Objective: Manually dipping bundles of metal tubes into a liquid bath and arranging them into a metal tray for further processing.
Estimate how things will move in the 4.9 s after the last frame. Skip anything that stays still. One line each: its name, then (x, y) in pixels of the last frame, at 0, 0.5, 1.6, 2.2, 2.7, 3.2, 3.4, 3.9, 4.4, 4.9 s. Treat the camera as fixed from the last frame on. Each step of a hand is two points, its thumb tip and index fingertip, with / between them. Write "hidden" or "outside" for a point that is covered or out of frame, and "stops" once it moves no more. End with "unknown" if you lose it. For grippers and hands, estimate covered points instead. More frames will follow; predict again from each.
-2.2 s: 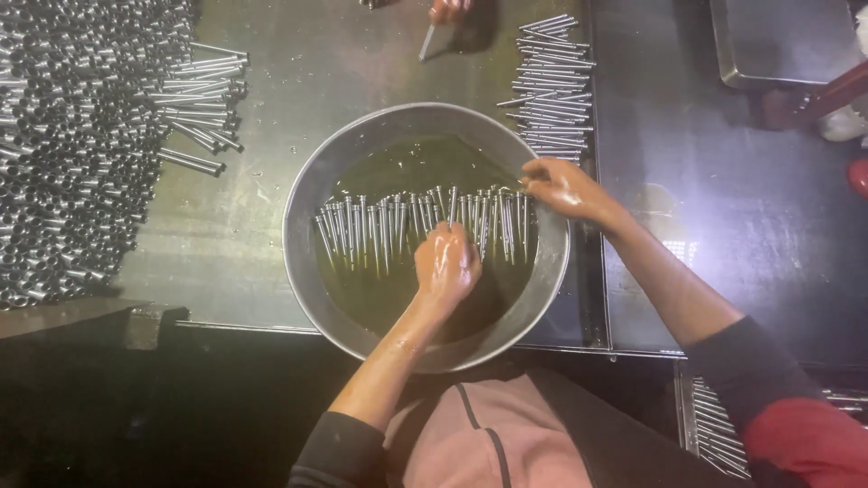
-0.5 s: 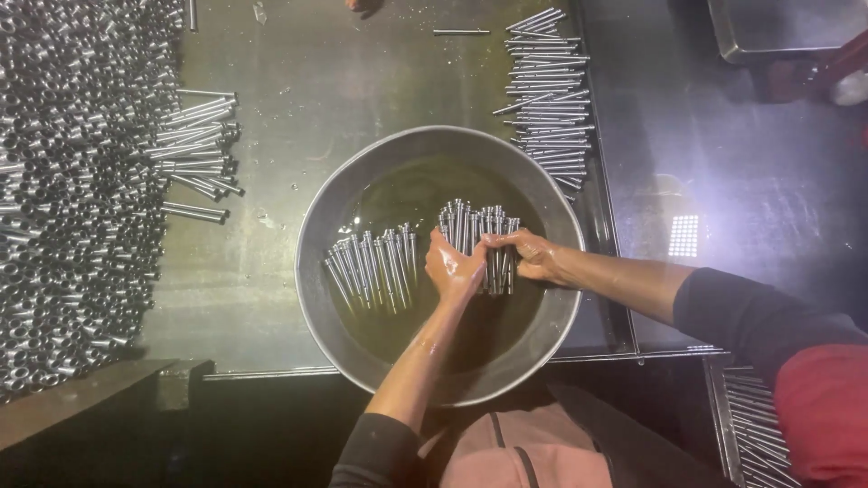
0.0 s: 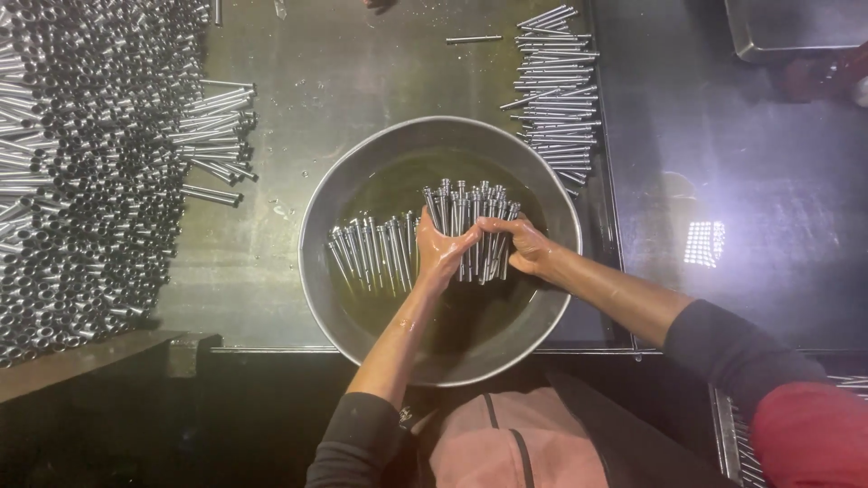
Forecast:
bundle of metal tubes: (471, 230) (487, 203) (519, 141) (462, 90) (473, 138) (452, 220) (487, 191) (499, 192) (712, 284) outside
left hand: (483, 225)/(447, 214) (435, 191)/(446, 188) unknown
right hand: (500, 229)/(501, 225) (515, 214)/(513, 195) (508, 212)/(527, 162) (534, 220)/(590, 158) (488, 210)/(478, 172) (459, 238)/(516, 217) (469, 240)/(510, 183) (575, 211)/(488, 219) (784, 348)/(724, 291) outside

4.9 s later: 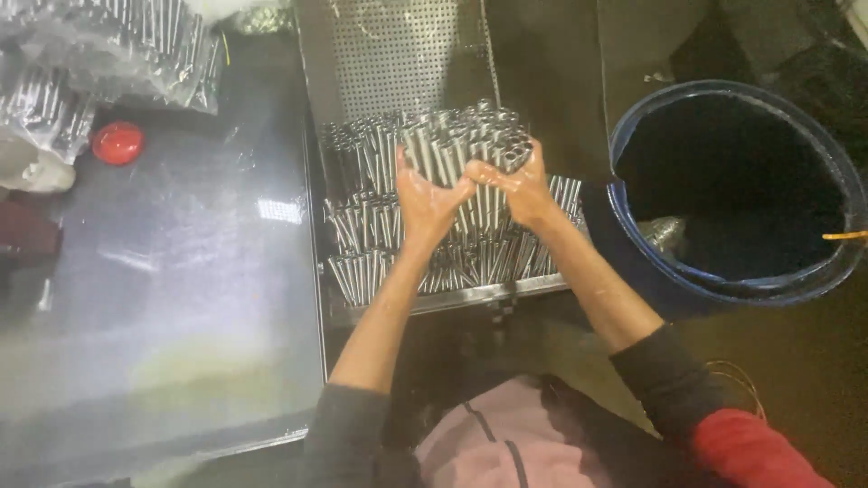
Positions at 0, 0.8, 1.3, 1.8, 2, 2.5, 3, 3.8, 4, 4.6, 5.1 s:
bundle of metal tubes: (468, 149) (512, 94) (510, 114) (514, 110) (517, 108) (522, 114) (519, 116) (520, 124) (522, 122) (526, 127) (510, 137)
left hand: (475, 169)/(440, 190) (510, 128)/(479, 103) (505, 139)/(478, 98) (512, 124)/(470, 80) (508, 132)/(472, 71) (509, 129)/(471, 44) (506, 127)/(496, 55) (503, 133)/(500, 88) (505, 124)/(510, 84) (515, 145)/(502, 128) (536, 102)/(505, 108)
right hand: (474, 168)/(534, 139) (501, 109)/(517, 112) (508, 114)/(542, 104) (510, 115)/(549, 104) (510, 115)/(547, 101) (515, 127)/(560, 97) (515, 128)/(556, 98) (512, 123)/(554, 99) (509, 124)/(553, 104) (503, 129)/(538, 114) (505, 150)/(506, 143)

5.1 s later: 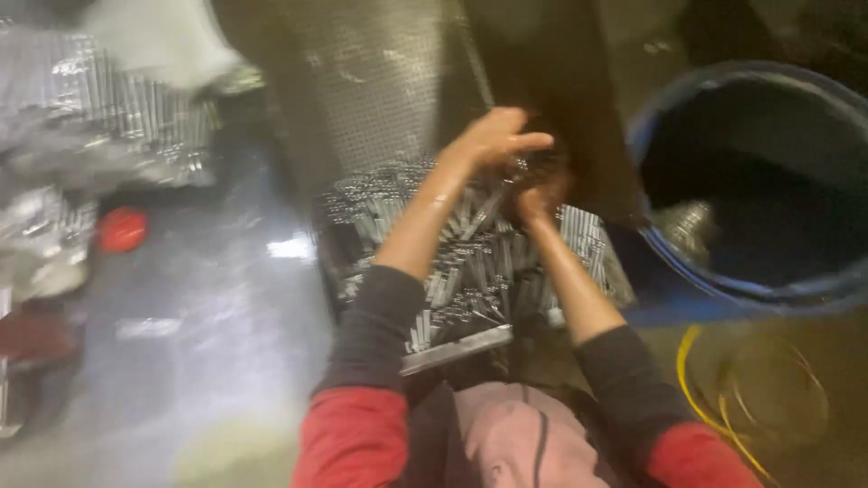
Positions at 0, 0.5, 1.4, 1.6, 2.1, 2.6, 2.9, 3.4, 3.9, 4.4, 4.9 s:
bundle of metal tubes: (532, 165) (547, 183) (559, 151) (562, 162) (558, 161) (560, 159) (551, 169) (550, 183) (554, 180) (538, 160) (545, 176)
single metal tube: hidden hidden hidden hidden hidden hidden hidden (599, 254) (566, 220) (538, 190) (556, 207)
left hand: (559, 140)/(523, 141) (560, 198)/(536, 166) (565, 185)/(537, 165) (558, 181)/(543, 161) (560, 188)/(534, 159) (563, 190)/(540, 163) (528, 204)/(515, 176) (531, 198)/(513, 175) (528, 193)/(517, 167) (543, 176)/(517, 158) (570, 175)/(529, 161)
right hand: (527, 173)/(526, 165) (532, 197)/(532, 197) (558, 181)/(581, 143) (572, 179)/(587, 156) (566, 182)/(564, 152) (567, 185)/(575, 164) (556, 179)/(576, 168) (600, 241)/(596, 234) (546, 224)/(551, 233) (528, 219)/(528, 219) (564, 196)/(573, 181)

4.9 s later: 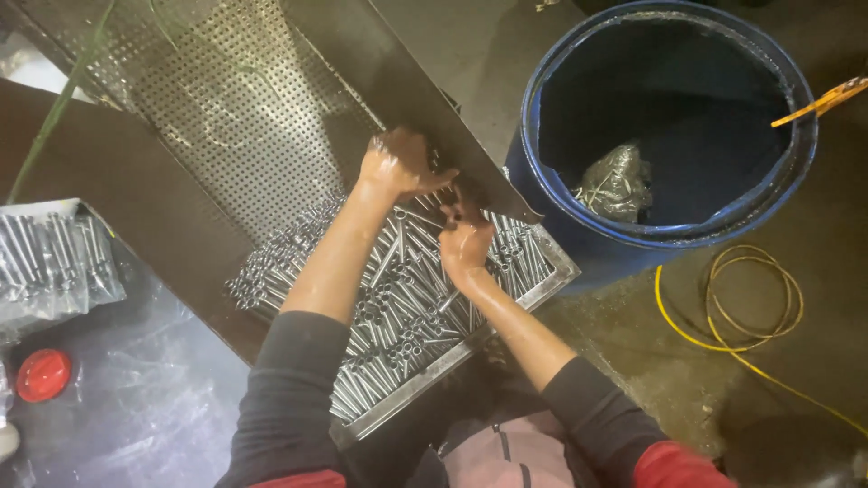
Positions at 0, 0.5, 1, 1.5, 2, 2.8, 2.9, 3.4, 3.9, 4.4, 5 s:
single metal tube: (453, 217) (456, 203) (453, 217) (453, 231) (442, 231) (537, 288) (561, 277) (561, 282) (547, 226) (485, 219) (552, 203)
single metal tube: (449, 300) (449, 300) (449, 300) (449, 300) (449, 300) (449, 300) (449, 300) (449, 300) hidden hidden (489, 271)
left hand: (456, 182)/(416, 180) (413, 218)/(394, 199) (417, 207)/(403, 180) (463, 187)/(435, 181) (472, 187)/(430, 159) (425, 173)/(385, 163) (431, 177)/(417, 147) (543, 309)/(541, 286) (496, 289)/(488, 288) (470, 269)/(469, 267) (502, 260)/(500, 261)
right hand: (456, 205)/(460, 188) (454, 204)/(454, 186) (446, 213)/(454, 183) (439, 225)/(452, 209) (437, 218)/(443, 225) (528, 284)/(530, 274) (545, 279)/(561, 266) (544, 304)/(549, 281) (541, 218)/(540, 212) (489, 246)/(487, 233) (538, 202)/(547, 189)

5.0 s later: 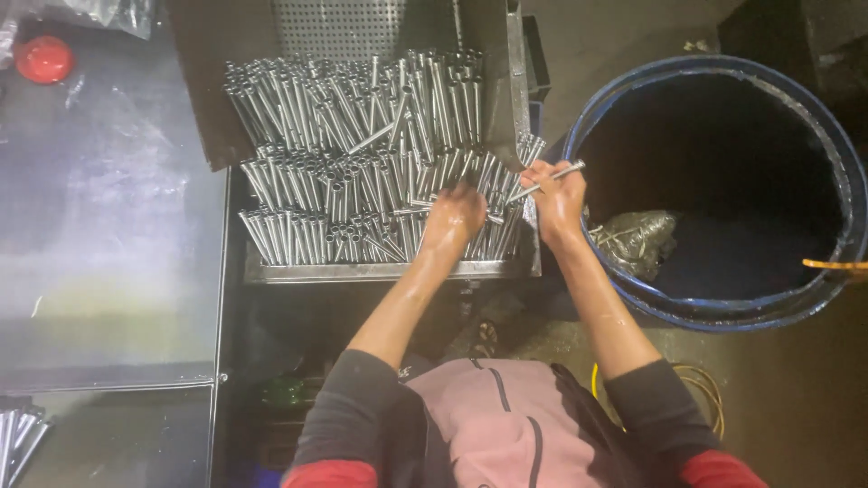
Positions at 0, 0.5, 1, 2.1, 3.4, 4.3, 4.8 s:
single metal tube: (547, 182) (527, 198) (430, 186) (292, 70) hidden hidden hidden
single metal tube: (457, 211) (428, 196) (354, 249) (254, 74) hidden hidden hidden
single metal tube: (372, 138) (372, 138) (372, 138) (372, 138) (373, 128) (393, 55) (378, 62)
left hand: (474, 208)/(471, 209) (438, 185)/(446, 187) (368, 218)/(385, 240) (268, 67)/(251, 46) (322, 64)/(296, 42) (347, 73)/(356, 74) (362, 99)/(353, 23)
right hand: (535, 173)/(550, 166) (517, 195)/(531, 185) (409, 186)/(422, 175) (289, 82)/(277, 74) (380, 108)/(400, 100) (355, 56)/(356, 49) (347, 74)/(350, 61)

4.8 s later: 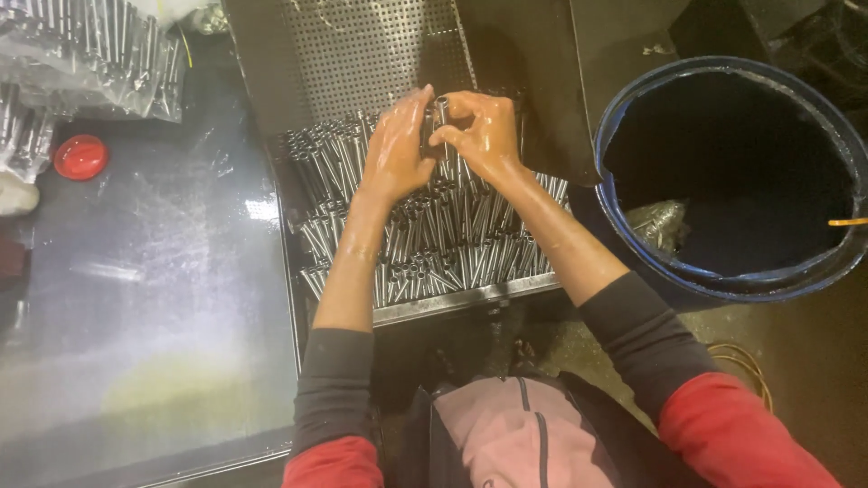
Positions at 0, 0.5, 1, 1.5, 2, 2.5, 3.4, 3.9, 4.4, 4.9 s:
single metal tube: (442, 117) (516, 149) (488, 141) (486, 130) (477, 129) (477, 131) hidden hidden hidden hidden
left hand: (435, 153)/(429, 87) (444, 154)/(438, 96) (443, 153)/(448, 107) (446, 148)/(446, 110) (442, 144)/(439, 103) (429, 131)/(411, 87) (361, 180)/(354, 168) (392, 165)/(362, 161) (359, 167)/(363, 162) (374, 188)/(378, 183)
right hand: (433, 133)/(436, 122) (513, 108)/(510, 113) (457, 176)/(482, 161) (467, 166)/(482, 161) (460, 168)/(475, 158) (470, 148)/(472, 144) (365, 162)/(354, 146) (380, 103)/(371, 89) (341, 143)/(341, 117) (357, 148)/(344, 125)

